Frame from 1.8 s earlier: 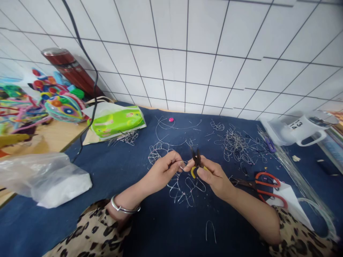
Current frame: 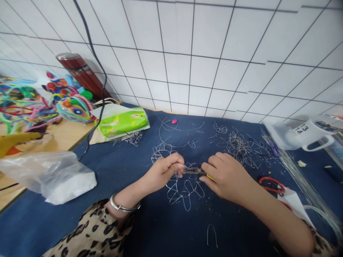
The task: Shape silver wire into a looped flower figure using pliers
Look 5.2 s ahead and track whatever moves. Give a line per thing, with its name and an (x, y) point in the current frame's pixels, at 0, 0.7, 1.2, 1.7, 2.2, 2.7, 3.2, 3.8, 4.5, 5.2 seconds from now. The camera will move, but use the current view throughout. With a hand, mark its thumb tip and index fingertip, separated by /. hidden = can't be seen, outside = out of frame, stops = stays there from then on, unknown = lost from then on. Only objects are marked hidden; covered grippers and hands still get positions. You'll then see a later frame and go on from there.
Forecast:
silver wire looped flower: (185, 186) (186, 181) (184, 177) (183, 179) (183, 179) (184, 179) (183, 178) (182, 178) (181, 178) (179, 178)
right hand: (203, 177)/(206, 172) (202, 173)/(203, 169) (201, 171)/(202, 168) (199, 173)/(200, 169) (201, 173)/(201, 166) (204, 172)/(202, 163) (204, 171)/(203, 162) (208, 169)/(201, 161) (202, 170)/(200, 166) (202, 170)/(201, 165)

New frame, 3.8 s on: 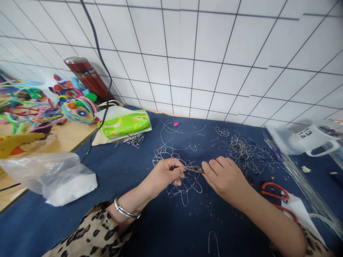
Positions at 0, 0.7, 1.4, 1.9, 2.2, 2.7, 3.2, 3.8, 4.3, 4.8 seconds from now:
left hand: (186, 168)/(184, 173) (185, 170)/(183, 172) (179, 170)/(180, 173) (179, 170)/(180, 175) (179, 171)/(181, 176) (180, 172)/(182, 176) (182, 170)/(182, 174) stops
right hand: (210, 173)/(202, 165) (203, 174)/(201, 169) (203, 174)/(203, 169) (203, 175)/(202, 170) (203, 175)/(202, 169) (202, 176)/(201, 171) (201, 176)/(200, 172) (203, 178)/(201, 169) (206, 176)/(204, 168) (205, 175)/(203, 167)

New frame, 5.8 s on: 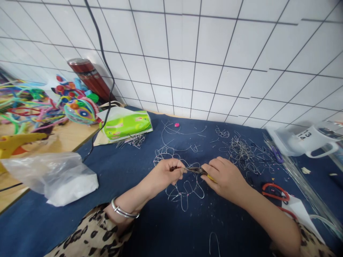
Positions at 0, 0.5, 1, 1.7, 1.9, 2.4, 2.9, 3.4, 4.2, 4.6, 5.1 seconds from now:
yellow-handled pliers: (202, 171) (201, 172) (202, 172) (201, 172) (201, 172) (201, 171) (201, 171) (200, 171) (208, 166) stops
silver wire looped flower: (185, 186) (185, 185) (185, 185) (185, 185) (185, 185) (185, 185) (186, 184) (186, 184) (189, 186) (193, 191) (195, 190)
left hand: (185, 171)/(185, 174) (185, 171)/(184, 175) (185, 171)/(184, 176) (185, 171)/(184, 175) (185, 171)/(184, 176) (185, 170)/(183, 175) (184, 171)/(183, 175) (185, 171)/(183, 175) (188, 170)/(187, 173) (192, 175)/(192, 178) (191, 173)/(191, 164)

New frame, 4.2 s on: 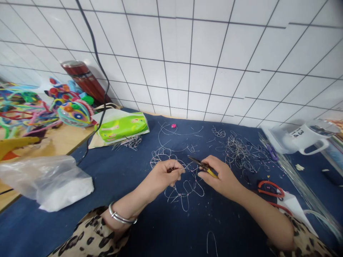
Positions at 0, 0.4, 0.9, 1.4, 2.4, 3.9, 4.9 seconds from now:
silver wire looped flower: (185, 186) (189, 190) (192, 189) (191, 195) (190, 197) (189, 190) (193, 191)
left hand: (184, 170)/(183, 173) (188, 174)/(188, 177) (187, 172)/(188, 163) (187, 174)/(199, 171) (189, 175)/(197, 175) (181, 171)/(187, 171) (182, 173)/(190, 172)
right hand: (201, 173)/(202, 169) (198, 176)/(199, 171) (198, 176)/(199, 172) (196, 179)/(196, 174) (195, 181)/(195, 175) (197, 181)/(197, 172) (198, 182)/(199, 169)

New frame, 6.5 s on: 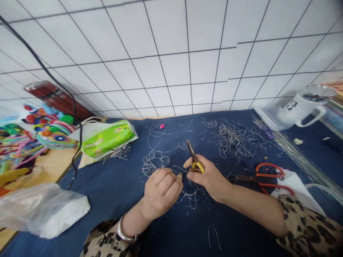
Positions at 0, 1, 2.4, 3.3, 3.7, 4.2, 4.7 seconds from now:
yellow-handled pliers: (195, 159) (195, 158) (189, 165) (187, 173) stops
silver wire looped flower: (188, 187) (188, 185) (174, 186) (169, 188) stops
left hand: (179, 179)/(181, 181) (180, 173)/(183, 174) (167, 166)/(169, 170) (164, 165)/(166, 170) stops
right hand: (188, 175)/(188, 165) (189, 173)/(189, 165) (187, 175)/(187, 163) (189, 180)/(190, 170) (189, 180)/(191, 172) stops

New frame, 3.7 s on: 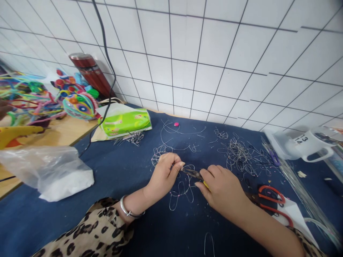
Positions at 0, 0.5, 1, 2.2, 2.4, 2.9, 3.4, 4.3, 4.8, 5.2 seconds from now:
yellow-handled pliers: (199, 176) (197, 176) (198, 176) (200, 177) (200, 178) (200, 179) (200, 178) (198, 178) (198, 175) (208, 166)
silver wire looped flower: (181, 186) (183, 184) (183, 185) (182, 185) (181, 186) (181, 186) (180, 187) (179, 187) (179, 187) (188, 184)
right hand: (200, 183)/(201, 176) (199, 183)/(201, 176) (200, 182)/(201, 177) (202, 182)/(204, 183) (202, 184)/(204, 185) (202, 184)/(206, 188) (202, 184)/(203, 183) (202, 182)/(204, 182) (202, 180)/(203, 178) (203, 172)/(202, 170)

